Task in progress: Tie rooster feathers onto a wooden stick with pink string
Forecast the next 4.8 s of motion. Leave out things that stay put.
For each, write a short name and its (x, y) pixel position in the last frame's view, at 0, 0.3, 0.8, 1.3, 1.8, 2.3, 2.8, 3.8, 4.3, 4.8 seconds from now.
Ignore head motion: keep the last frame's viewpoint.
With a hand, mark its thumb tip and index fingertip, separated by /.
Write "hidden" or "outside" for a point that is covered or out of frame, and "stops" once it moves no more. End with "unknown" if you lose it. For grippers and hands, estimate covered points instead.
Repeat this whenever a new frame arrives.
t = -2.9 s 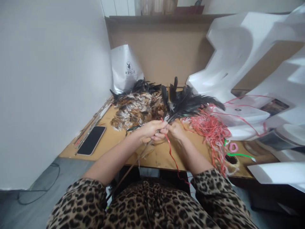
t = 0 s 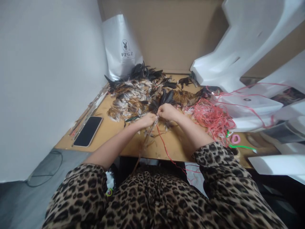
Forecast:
left hand: (158, 118)/(156, 122) (152, 118)/(153, 122) (155, 113)/(153, 115) (153, 108)/(153, 109) (157, 111)/(159, 112) (159, 119)/(161, 117) (159, 118)/(161, 118) (160, 116)/(161, 117) (162, 117)/(164, 116) (160, 113)/(161, 113)
right hand: (160, 113)/(159, 115) (160, 114)/(159, 116) (159, 114)/(161, 116) (159, 115)/(162, 117) (159, 116)/(160, 119) (163, 117)/(163, 118) (157, 112)/(155, 110) (160, 116)/(160, 117) (161, 116)/(160, 116) (161, 115)/(160, 114)

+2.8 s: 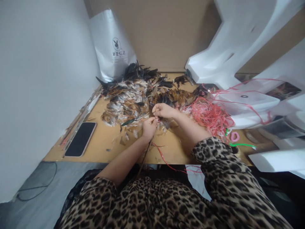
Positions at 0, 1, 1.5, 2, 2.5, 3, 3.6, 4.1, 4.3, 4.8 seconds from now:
left hand: (157, 120)/(159, 120) (157, 118)/(159, 119) (160, 119)/(162, 118) (158, 115)/(159, 115) (159, 112)/(157, 116) (160, 116)/(157, 118) (159, 119)/(158, 120) stops
right hand: (154, 115)/(153, 112) (158, 118)/(158, 119) stops

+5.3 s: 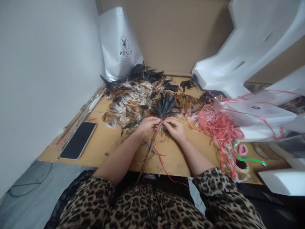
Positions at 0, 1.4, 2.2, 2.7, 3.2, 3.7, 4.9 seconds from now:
wooden stick with black feathers: (161, 122) (163, 121) (164, 118) (167, 121) (168, 122) (166, 121) (156, 117)
length of pink string: (161, 162) (166, 153) (164, 162) (165, 165) (166, 168) (165, 167) (163, 166)
left hand: (161, 120)/(160, 121) (156, 115)/(151, 119) (163, 119)/(163, 121) (170, 126)/(166, 124) (171, 127)/(168, 126) (169, 124)/(168, 126) (160, 114)/(161, 117)
right hand: (164, 124)/(163, 124) (173, 118)/(174, 121) (189, 119)/(180, 122) (169, 118)/(172, 122) (170, 120)/(171, 121) (170, 120)/(172, 116) (163, 125)/(161, 121)

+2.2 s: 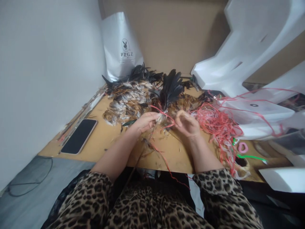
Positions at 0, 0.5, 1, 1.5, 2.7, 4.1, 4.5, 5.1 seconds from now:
wooden stick with black feathers: (162, 114) (166, 117) (167, 118) (164, 117) (155, 114) (147, 105) (152, 113) (154, 114)
length of pink string: (162, 156) (163, 160) (164, 163) (163, 162) (161, 161) (175, 154) (172, 157) (176, 152)
left hand: (161, 115)/(162, 117) (168, 122)/(164, 120) (169, 122)/(166, 122) (167, 120)/(167, 122) (158, 111)/(160, 114) (147, 105)/(148, 106) (155, 114)/(155, 114) (158, 116)/(157, 117)
right hand: (186, 114)/(178, 117) (167, 114)/(170, 119) (169, 116)/(170, 118) (169, 115)/(170, 112) (161, 121)/(159, 118) unknown

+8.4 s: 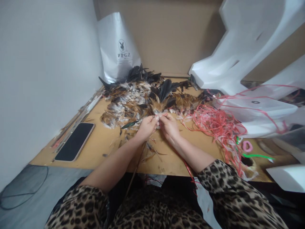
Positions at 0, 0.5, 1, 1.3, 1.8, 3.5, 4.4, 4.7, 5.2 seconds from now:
wooden stick with black feathers: (156, 117) (147, 109) (138, 110) (125, 106) (133, 105) (150, 105) (147, 100) (143, 100) (82, 75)
length of pink string: (187, 168) (174, 154) (162, 158) (157, 155) (156, 158) (164, 158) (169, 148) (167, 147) (116, 139)
tuft of brown feathers: (158, 106) (147, 99) (136, 98) (121, 94) (129, 93) (150, 90) (143, 91) (139, 91) (56, 50)
tuft of brown feathers: hidden hidden hidden hidden hidden (193, 103) (181, 99) (181, 103) (182, 102)
left hand: (160, 115)/(158, 123) (153, 109)/(151, 114) (143, 110)/(141, 111) (130, 106)/(127, 106) (138, 103)/(136, 105) (156, 106)/(152, 108) (149, 102)/(151, 104) (145, 101)/(148, 102) (86, 80)/(91, 77)
right hand: (159, 115)/(161, 117) (163, 114)/(164, 118) (247, 103)/(250, 111) (249, 106)/(254, 112) (196, 104)/(195, 100) unknown

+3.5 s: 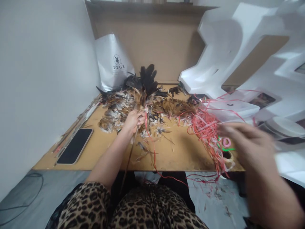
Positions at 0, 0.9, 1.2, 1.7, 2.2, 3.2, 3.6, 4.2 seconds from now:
wooden stick with black feathers: (141, 111) (139, 107) (136, 107) (87, 91) (151, 116) (154, 132) (144, 123) (152, 118)
length of pink string: (154, 154) (159, 146) (157, 146) (113, 140) (169, 157) (186, 150) (194, 153) (183, 171)
tuft of brown feathers: (140, 99) (136, 100) (132, 100) (69, 76) (153, 104) (165, 139) (154, 124) (154, 107)
tuft of brown feathers: (175, 108) (168, 105) (170, 108) (170, 106) (163, 115) (165, 130) (155, 119) (157, 110)
left hand: (146, 112)/(144, 113) (141, 108)/(143, 110) (137, 108)/(140, 109) (89, 95)/(93, 92) (154, 116)/(152, 121) (149, 136)/(155, 131) (144, 127)/(145, 125) (156, 119)/(153, 123)

